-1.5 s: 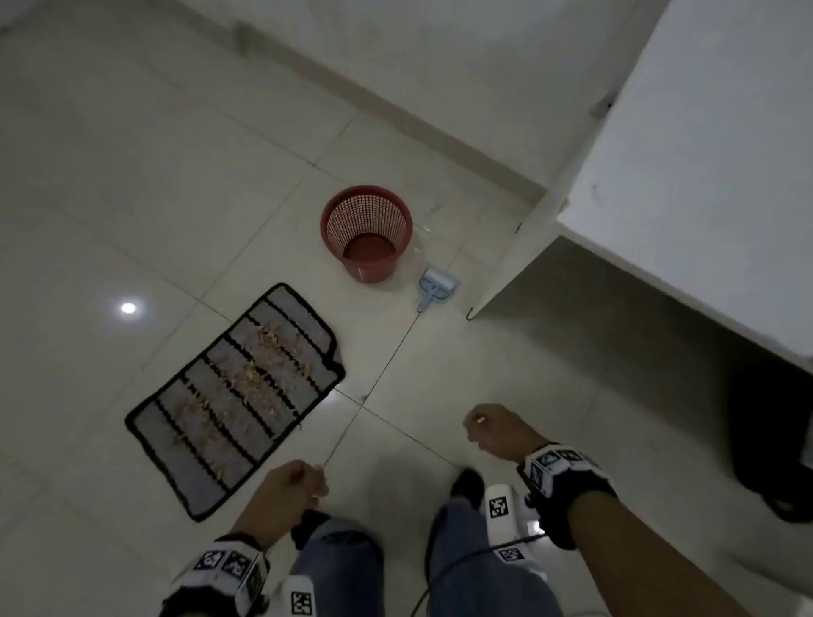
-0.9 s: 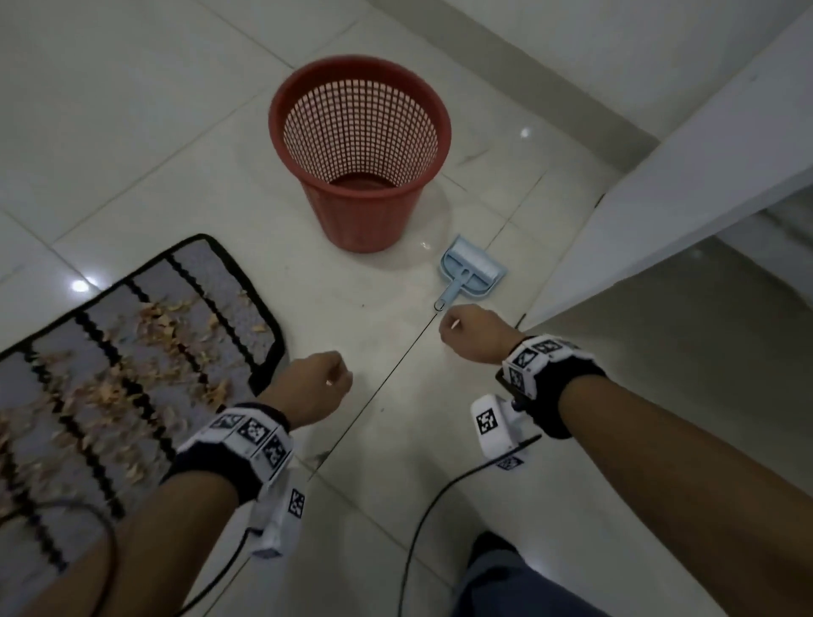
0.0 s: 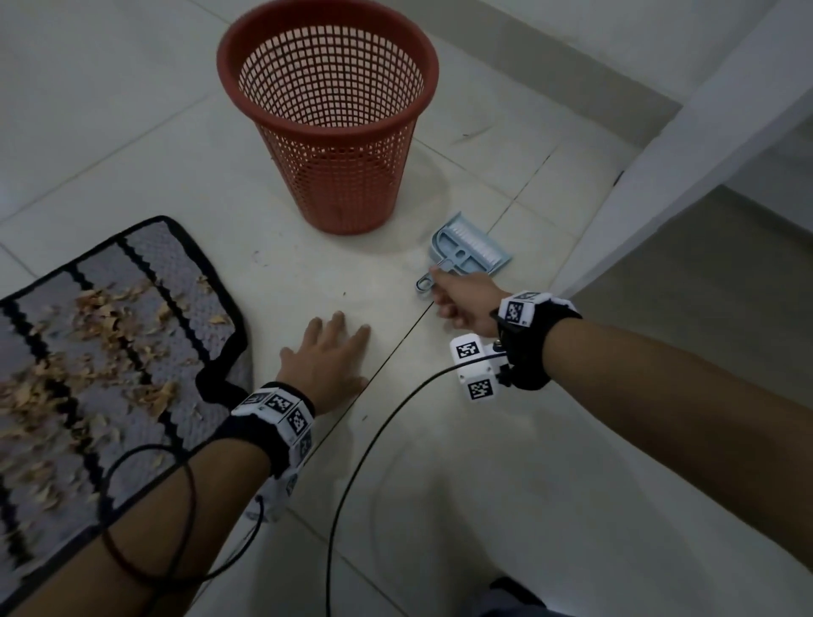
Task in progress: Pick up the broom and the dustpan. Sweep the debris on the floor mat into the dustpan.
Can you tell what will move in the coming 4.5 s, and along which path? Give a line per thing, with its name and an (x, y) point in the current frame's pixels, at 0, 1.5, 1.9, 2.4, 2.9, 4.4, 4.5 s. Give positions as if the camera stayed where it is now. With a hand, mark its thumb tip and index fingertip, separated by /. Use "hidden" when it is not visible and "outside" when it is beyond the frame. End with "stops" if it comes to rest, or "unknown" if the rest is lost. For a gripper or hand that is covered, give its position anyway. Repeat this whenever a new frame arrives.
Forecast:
small light blue dustpan: (466, 251) (338, 288) (323, 284) (292, 317) (28, 415) outside outside
small blue hand brush with white bristles: (461, 253) (339, 294) (324, 291) (305, 282) (11, 319) outside outside
left hand: (367, 379)/(364, 322) (332, 313)/(338, 300) (313, 310)/(329, 301) (273, 335)/(287, 333) outside outside outside
right hand: (430, 266)/(432, 289) (353, 321)/(359, 322) (341, 322)/(350, 329) (316, 289)/(332, 290) outside/(26, 316) outside outside

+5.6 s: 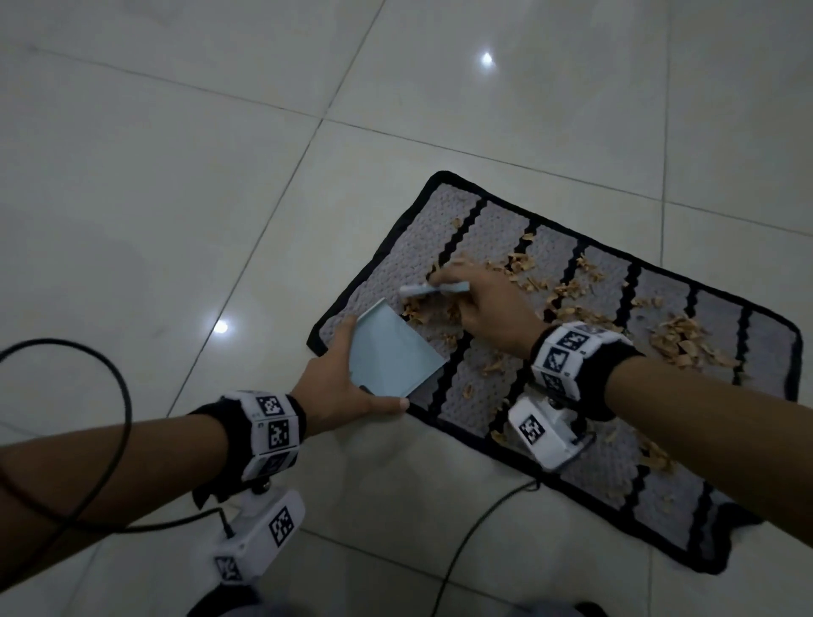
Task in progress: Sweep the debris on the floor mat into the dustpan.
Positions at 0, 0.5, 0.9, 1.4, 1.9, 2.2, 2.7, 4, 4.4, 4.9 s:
small light blue dustpan: (391, 352) (398, 358) (399, 353) (399, 357) (406, 357) (408, 357) (412, 352) (418, 336) stops
small blue hand brush with white bristles: (429, 290) (494, 238) (450, 293) (430, 327) (441, 292) (464, 295) (454, 274) (478, 221) (488, 286) (464, 215)
brown debris flakes: (559, 305) (479, 314) (440, 321) (421, 353) (432, 352) (436, 352) (437, 346) (447, 336) stops
left hand: (410, 399)/(359, 312) (409, 405)/(363, 312) (408, 402)/(367, 309) (416, 409)/(379, 313) (417, 407)/(379, 316) (418, 409)/(380, 313) (425, 404)/(382, 311) (426, 383)/(392, 293) stops
right hand: (453, 292)/(436, 284) (506, 242)/(495, 235) (462, 302)/(456, 297) (445, 336)/(434, 327) (463, 299)/(447, 287) (483, 296)/(469, 291) (478, 285)/(458, 274) (498, 224)/(482, 214) (510, 289)/(490, 279) (483, 221)/(468, 210)

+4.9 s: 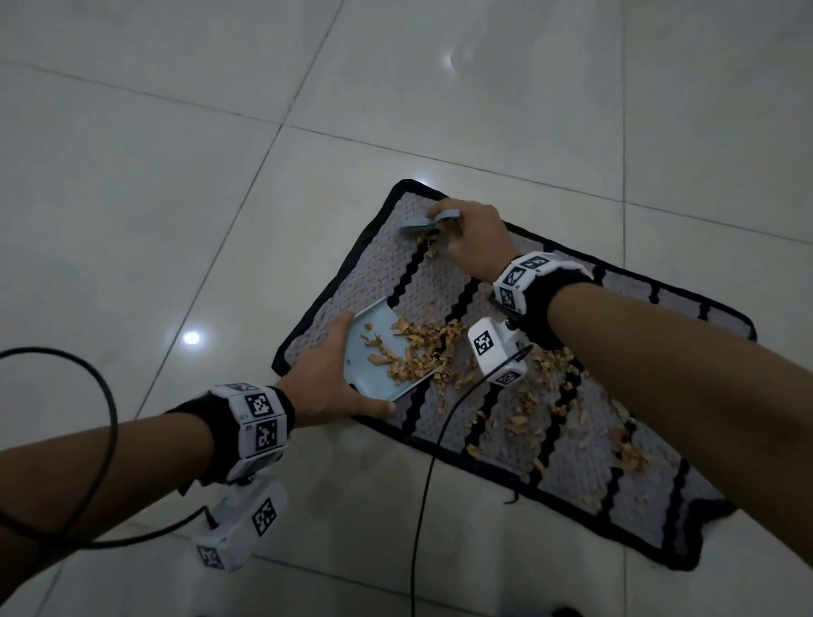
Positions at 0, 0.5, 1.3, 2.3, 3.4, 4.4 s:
small light blue dustpan: (387, 352) (387, 354) (387, 347) (388, 349) (377, 349) (339, 370)
small blue hand brush with white bristles: (428, 224) (464, 278) (500, 243) (495, 297) (458, 322) (453, 386)
brown debris flakes: (417, 350) (416, 352) (419, 350) (420, 356) (374, 361) (337, 380)
left hand: (396, 404)/(356, 308) (395, 406)/(357, 310) (387, 401)/(364, 298) (378, 403)/(377, 295) (374, 409)/(358, 303) (334, 429)/(324, 322)
right hand: (448, 230)/(432, 219) (483, 281)/(469, 274) (511, 249)/(507, 251) (489, 311)/(487, 299) (478, 308)/(468, 309) (455, 366)/(461, 375)

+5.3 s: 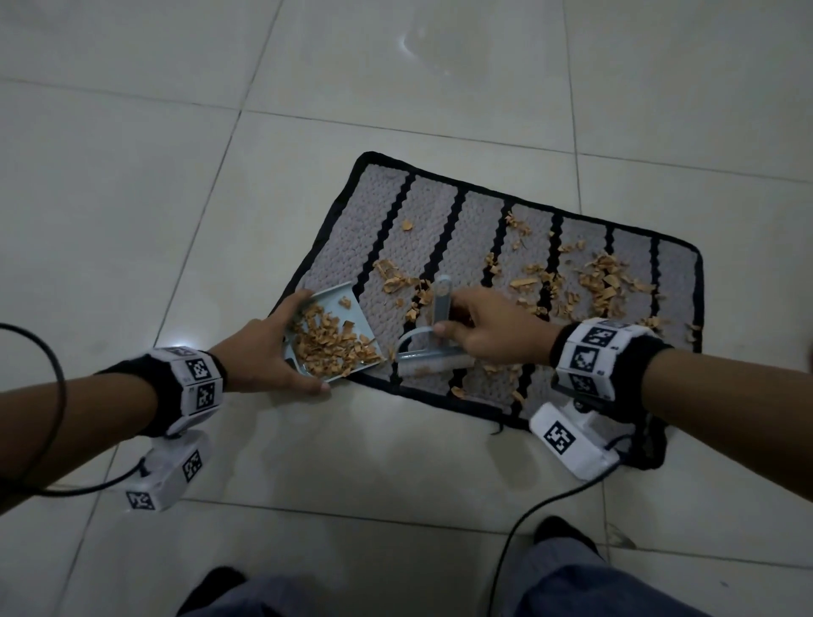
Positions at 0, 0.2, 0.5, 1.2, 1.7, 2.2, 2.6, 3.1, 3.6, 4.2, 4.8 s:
small light blue dustpan: (333, 333) (333, 334) (333, 334) (345, 335) (352, 336) (359, 332) (367, 320) (371, 319) (365, 321) (367, 323) (402, 386)
small blue hand brush with white bristles: (436, 343) (436, 307) (427, 325) (371, 233) (438, 255) (442, 264) (498, 212) (424, 257) (384, 312) (406, 244) (402, 284)
brown debris flakes: (332, 342) (332, 343) (332, 344) (343, 346) (350, 346) (356, 343) (365, 330) (370, 329) (363, 334) (368, 334) (406, 397)
left hand: (332, 390)/(314, 290) (330, 389)/(313, 289) (332, 391)/(313, 291) (360, 389)/(313, 300) (366, 389)/(319, 301) (368, 388)/(333, 295) (371, 372)/(345, 280) (375, 369)/(349, 284) (382, 374)/(351, 287) (389, 376)/(326, 293) (442, 426)/(357, 369)
right hand: (432, 323)/(438, 334) (442, 288)/(438, 298) (427, 300)/(428, 310) (397, 241)/(373, 228) (461, 247)/(437, 249) (463, 258)/(443, 257) (507, 209)/(502, 216) (431, 266)/(424, 259) (401, 322)/(386, 310) (421, 234)/(405, 233) (424, 278)/(406, 279)

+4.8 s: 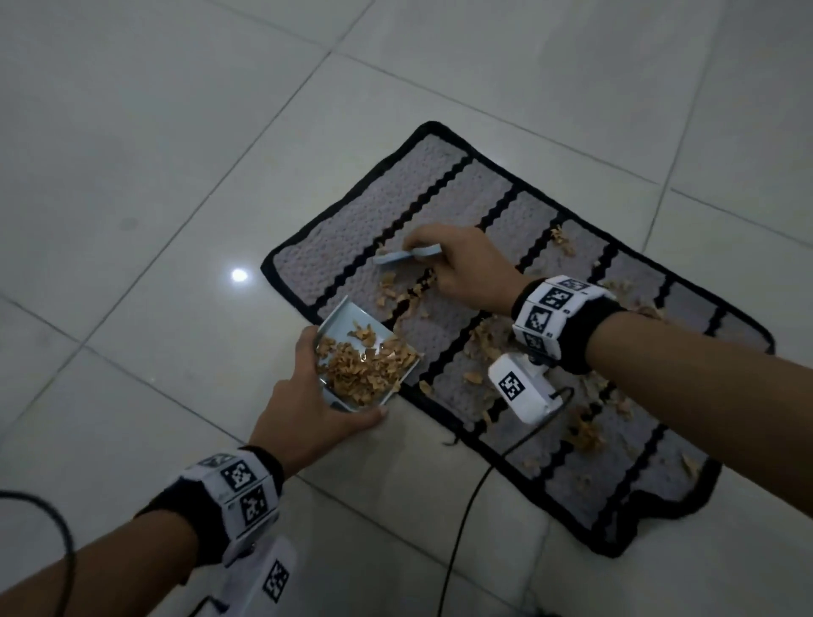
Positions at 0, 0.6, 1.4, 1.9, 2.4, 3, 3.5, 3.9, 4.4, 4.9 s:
small light blue dustpan: (365, 355) (379, 360) (376, 362) (381, 360) (386, 368) (369, 379) (367, 376) (344, 362) stops
small blue hand brush with white bristles: (405, 256) (391, 269) (398, 324) (412, 300) (395, 269) (416, 288) (472, 292) (487, 303) (481, 377) (489, 361)
brown debris flakes: (365, 368) (380, 373) (381, 379) (384, 376) (386, 382) (370, 392) (366, 389) (345, 375) stops
left hand: (387, 410)/(329, 322) (412, 408)/(346, 340) (414, 410)/(346, 342) (418, 407)/(345, 338) (422, 413)/(346, 346) (404, 422)/(331, 358) (401, 421)/(326, 355) (380, 405)/(304, 343) (378, 403)/(302, 344) (385, 408)/(309, 347)
right hand: (430, 257)/(412, 253) (405, 274)/(408, 281) (411, 324)/(408, 324) (414, 284)/(422, 293) (411, 268)/(397, 267) (444, 286)/(418, 287) (509, 289)/(477, 287) (509, 301)/(487, 294) (485, 347)/(482, 362) (495, 336)/(489, 352)

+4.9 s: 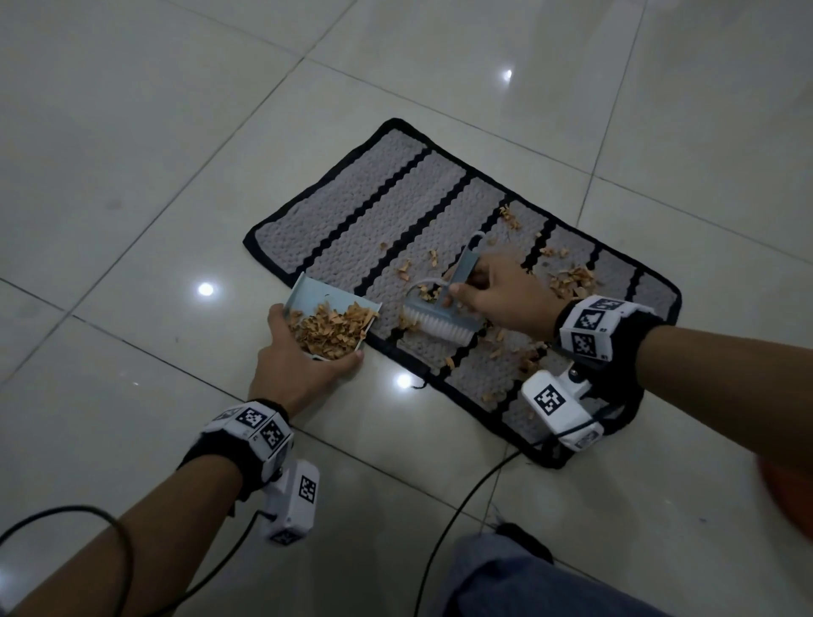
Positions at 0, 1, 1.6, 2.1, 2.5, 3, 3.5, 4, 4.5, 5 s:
small light blue dustpan: (329, 318) (342, 321) (342, 323) (342, 323) (342, 324) (346, 326) (347, 326) (349, 329) (398, 338) (421, 336)
small blue hand brush with white bristles: (448, 305) (455, 338) (479, 335) (471, 328) (452, 316) (464, 279) (399, 247) (418, 270) (482, 272) (531, 189)
brown debris flakes: (329, 328) (341, 333) (341, 334) (342, 335) (341, 336) (345, 339) (347, 340) (345, 342) (394, 352) (419, 349)
left hand: (361, 352)/(291, 305) (371, 358)/(304, 305) (370, 360)/(305, 307) (371, 360)/(306, 307) (369, 361)/(302, 308) (373, 367)/(311, 310) (373, 371)/(317, 309) (364, 381)/(321, 300) (411, 389)/(367, 307) (441, 383)/(382, 304)
right hand: (452, 284)/(449, 298) (460, 313)/(458, 321) (486, 312)/(486, 323) (482, 305)/(482, 315) (460, 293)/(458, 304) (471, 255)/(469, 271) (404, 240)/(409, 248) (427, 265)/(428, 243) (495, 263)/(495, 243) (537, 195)/(535, 202)

